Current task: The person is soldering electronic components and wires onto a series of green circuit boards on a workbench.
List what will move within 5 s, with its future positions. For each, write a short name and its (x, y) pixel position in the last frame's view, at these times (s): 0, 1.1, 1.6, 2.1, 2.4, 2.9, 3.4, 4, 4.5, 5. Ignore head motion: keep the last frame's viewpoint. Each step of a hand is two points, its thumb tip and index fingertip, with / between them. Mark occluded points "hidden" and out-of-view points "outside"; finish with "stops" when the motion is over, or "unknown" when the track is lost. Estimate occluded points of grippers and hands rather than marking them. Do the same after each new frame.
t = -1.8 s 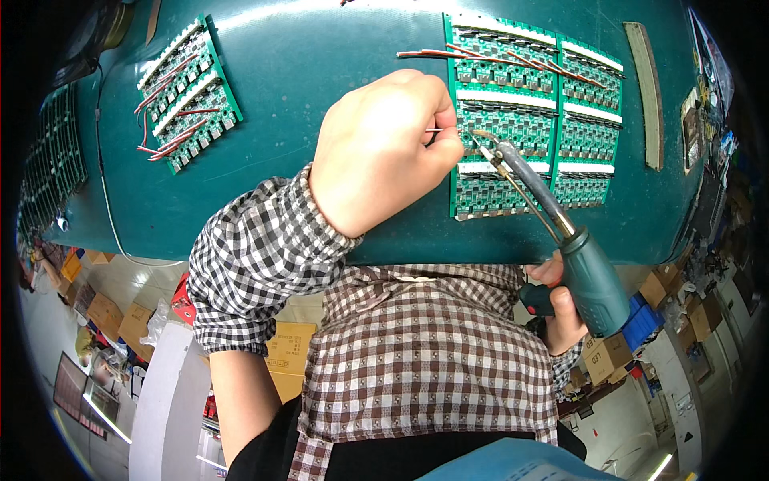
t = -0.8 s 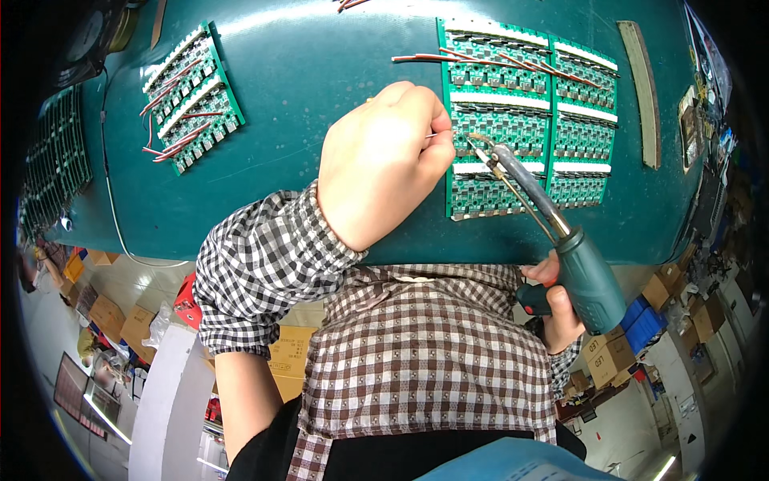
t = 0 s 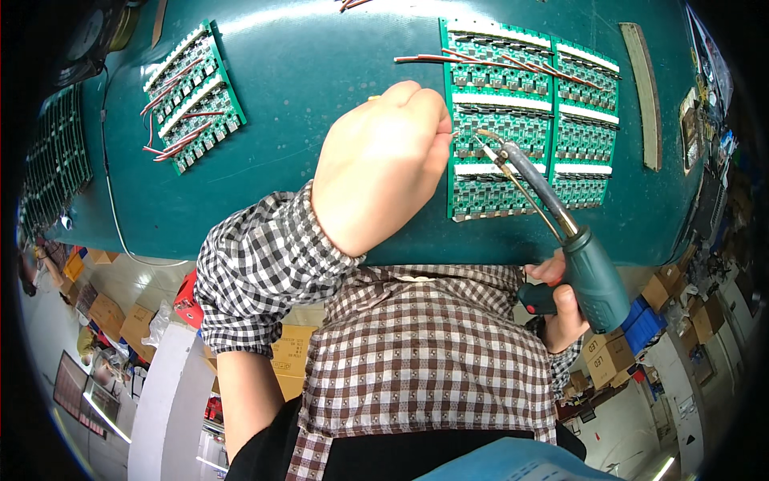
green soldering gun: (580, 247) (573, 246) (573, 247) (572, 247) (571, 247) (572, 248) (569, 246) (583, 250) (627, 234) (636, 222)
right hand: (560, 294)/(559, 248) (551, 293)/(552, 249) (550, 293)/(551, 250) (548, 294)/(549, 252) (547, 294)/(551, 247) (547, 292)/(556, 246) (544, 292)/(553, 244) (562, 293)/(556, 258) (618, 276)/(608, 230) (630, 260)/(615, 221)

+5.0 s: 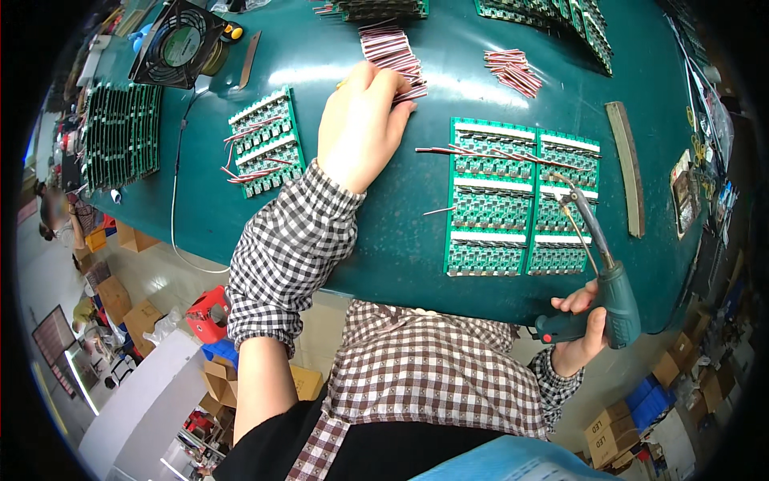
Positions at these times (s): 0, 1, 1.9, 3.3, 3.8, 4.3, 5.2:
green soldering gun: (610, 279) (604, 282) (598, 302) (558, 303) (553, 303) stops
short red and white wire: (410, 97) (428, 150) hidden (449, 211) stops
left hand: (404, 104)/(399, 96) (414, 149)/(408, 143) (451, 207)/(449, 202) stops
right hand: (603, 310)/(593, 281) (593, 317)/(587, 284) (584, 338)/(584, 298) (537, 339)/(545, 303) (530, 337)/(540, 302) (529, 337)/(538, 303) (529, 337)/(534, 308)

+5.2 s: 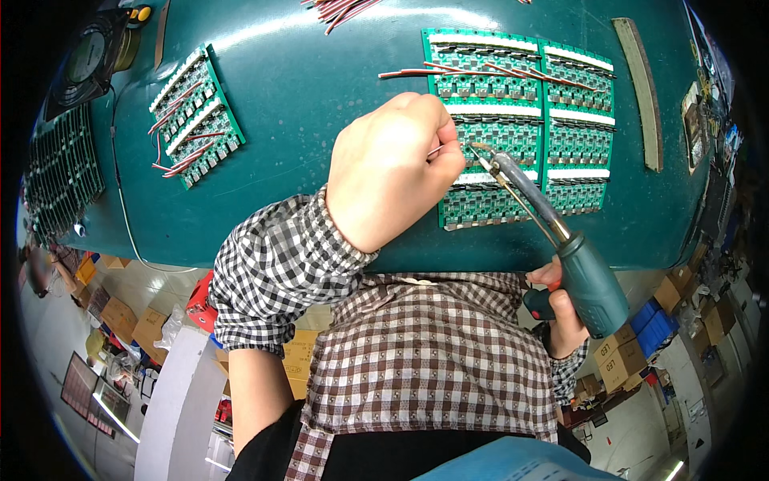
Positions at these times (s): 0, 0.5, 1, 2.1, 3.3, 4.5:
green soldering gun: (574, 251) (574, 251) (573, 251) (706, 255) (652, 172) (591, 204)
short red and white wire: (437, 150) (437, 150) (435, 149) hidden (482, 130) (453, 82)
left hand: (440, 144)/(436, 140) (441, 145)/(435, 141) (440, 143)/(434, 139) (413, 149)/(406, 143) (490, 146)/(472, 123) (440, 97)/(455, 89)

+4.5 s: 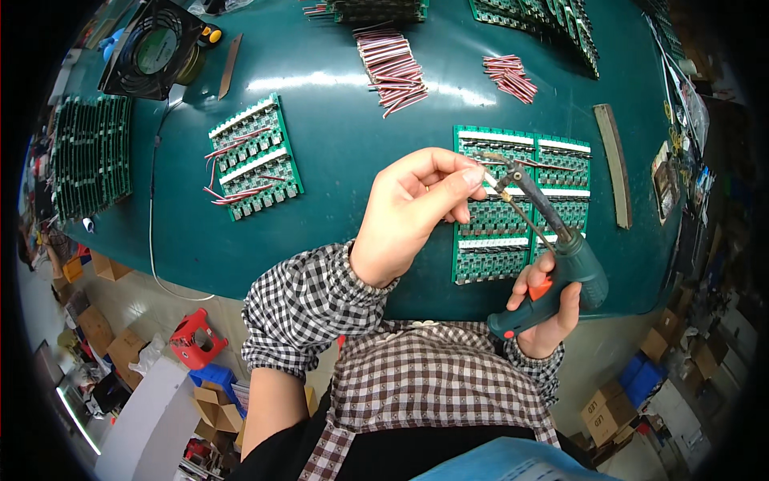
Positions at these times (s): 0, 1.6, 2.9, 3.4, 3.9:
green soldering gun: (568, 253) (560, 297) stops
short red and white wire: (478, 167) (459, 218) stops
left hand: (470, 177)/(477, 172) (457, 215)/(456, 212) stops
right hand: (582, 287)/(543, 260) (553, 332)/(545, 302) (544, 336)/(542, 302) stops

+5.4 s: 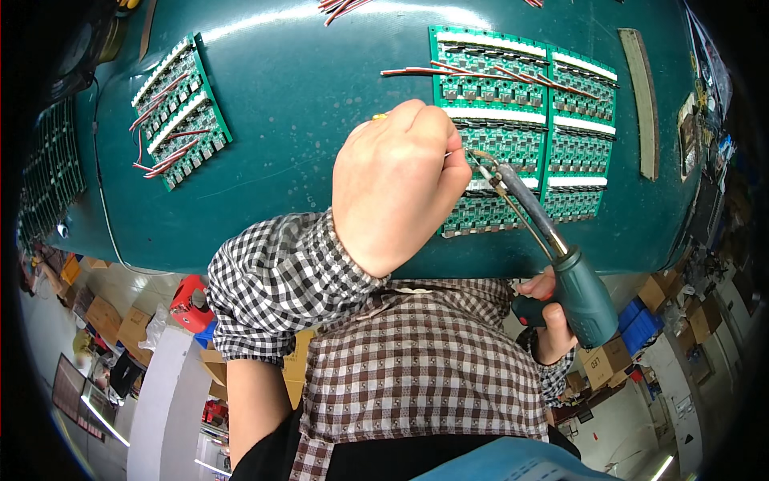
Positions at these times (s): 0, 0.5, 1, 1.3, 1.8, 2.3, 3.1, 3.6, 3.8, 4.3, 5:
green soldering gun: (568, 261) (568, 262) (570, 263) (567, 262) (571, 265) (609, 250) (664, 169) (661, 164) (666, 192) (666, 156) (665, 147)
short red and white wire: (448, 154) (449, 154) (450, 154) (451, 154) (450, 155) (445, 153) (414, 165) (414, 165) hidden hidden hidden
left hand: (443, 152)/(441, 146) (443, 153)/(440, 148) (445, 152)/(441, 149) (445, 152)/(442, 147) (443, 152)/(440, 147) (442, 149)/(439, 147) (358, 78)/(344, 64) (326, 26)/(321, 19) (361, 38)/(349, 35) (362, 39)/(343, 35) (383, 61)/(372, 55)
right hand: (545, 312)/(551, 261) (545, 312)/(551, 261) (546, 314)/(547, 270) (546, 313)/(546, 269) (548, 316)/(552, 266) (608, 292)/(588, 246) (676, 190)/(652, 162) (672, 182)/(651, 164) (672, 195)/(654, 173) stops

